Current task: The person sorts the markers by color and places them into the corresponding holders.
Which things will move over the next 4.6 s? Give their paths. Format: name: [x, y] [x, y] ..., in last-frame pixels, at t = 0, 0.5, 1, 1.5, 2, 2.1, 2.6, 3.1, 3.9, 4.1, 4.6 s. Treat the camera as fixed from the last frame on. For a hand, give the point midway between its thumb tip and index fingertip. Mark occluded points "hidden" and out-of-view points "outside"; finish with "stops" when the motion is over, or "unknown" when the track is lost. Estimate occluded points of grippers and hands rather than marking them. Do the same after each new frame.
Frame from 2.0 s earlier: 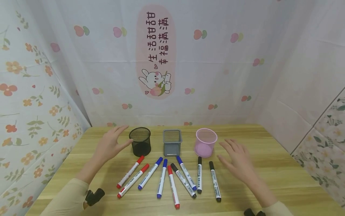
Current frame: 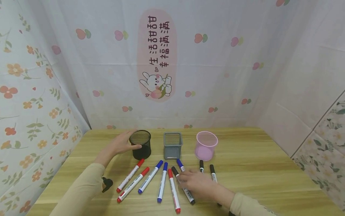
black-capped white marker: [183, 185] [182, 188] [180, 187] [179, 180] [180, 172] [180, 170] [178, 162] [177, 153] [171, 140] [169, 138] [164, 133]
right hand: [184, 190] [183, 193] [181, 191] [181, 182] [178, 173] [179, 172] [178, 161] [178, 152] [172, 139] [170, 137] [165, 131]

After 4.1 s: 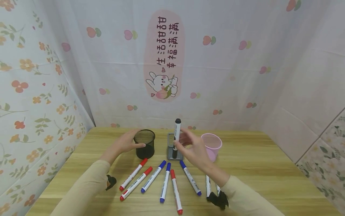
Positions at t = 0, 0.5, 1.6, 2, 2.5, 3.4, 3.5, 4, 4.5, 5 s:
black-capped white marker: [176, 139] [172, 133] [164, 126] [161, 124] [158, 121] [151, 116] [150, 115] [147, 116] [147, 117] [146, 120]
right hand: [177, 137] [172, 131] [163, 124] [161, 122] [158, 118] [151, 113] [150, 112] [147, 112] [147, 114] [146, 117]

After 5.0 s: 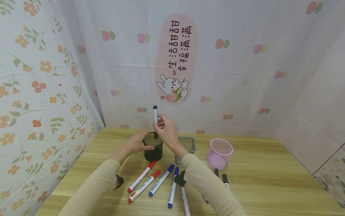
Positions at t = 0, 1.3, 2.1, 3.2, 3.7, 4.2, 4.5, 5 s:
black-capped white marker: [156, 122] [154, 138] [153, 141] stops
black-capped white marker: [217, 176] [217, 176] [217, 176] [217, 176] [217, 176] [217, 176] [217, 176] [227, 193]
right hand: [156, 119] [154, 135] [158, 133] [177, 156] [190, 170] [205, 184] [216, 193] [219, 200]

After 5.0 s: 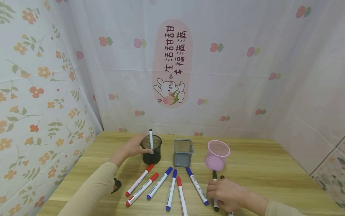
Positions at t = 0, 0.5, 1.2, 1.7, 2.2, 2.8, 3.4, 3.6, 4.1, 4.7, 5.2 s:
black-capped white marker: [216, 191] [215, 191] [212, 190] [210, 191] [210, 188] [205, 189] [195, 190] [191, 191] [180, 187] [169, 174] [165, 168]
right hand: [217, 201] [216, 202] [211, 194] [207, 190] [206, 188] [202, 185] [194, 185] [191, 184] [181, 179] [170, 167] [166, 161]

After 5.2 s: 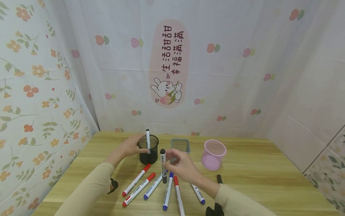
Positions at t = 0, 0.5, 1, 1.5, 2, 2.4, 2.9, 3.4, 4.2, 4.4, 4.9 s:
black-capped white marker: [164, 166] [161, 159] [157, 153] [152, 148] [148, 145] [149, 141] [149, 134] [147, 133] [148, 141] [148, 144] [150, 145]
right hand: [164, 161] [161, 153] [157, 147] [153, 141] [149, 138] [149, 134] [149, 127] [147, 126] [147, 135] [147, 137] [151, 135]

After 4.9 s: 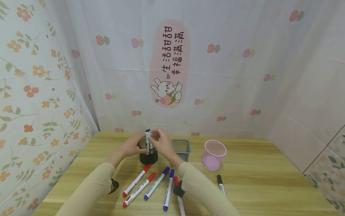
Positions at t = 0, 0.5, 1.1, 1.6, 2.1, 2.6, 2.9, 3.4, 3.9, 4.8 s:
right hand: [151, 136] [155, 139] [168, 158] [177, 169] [185, 177] [192, 184] [201, 186] [216, 191] [220, 198] [221, 204]

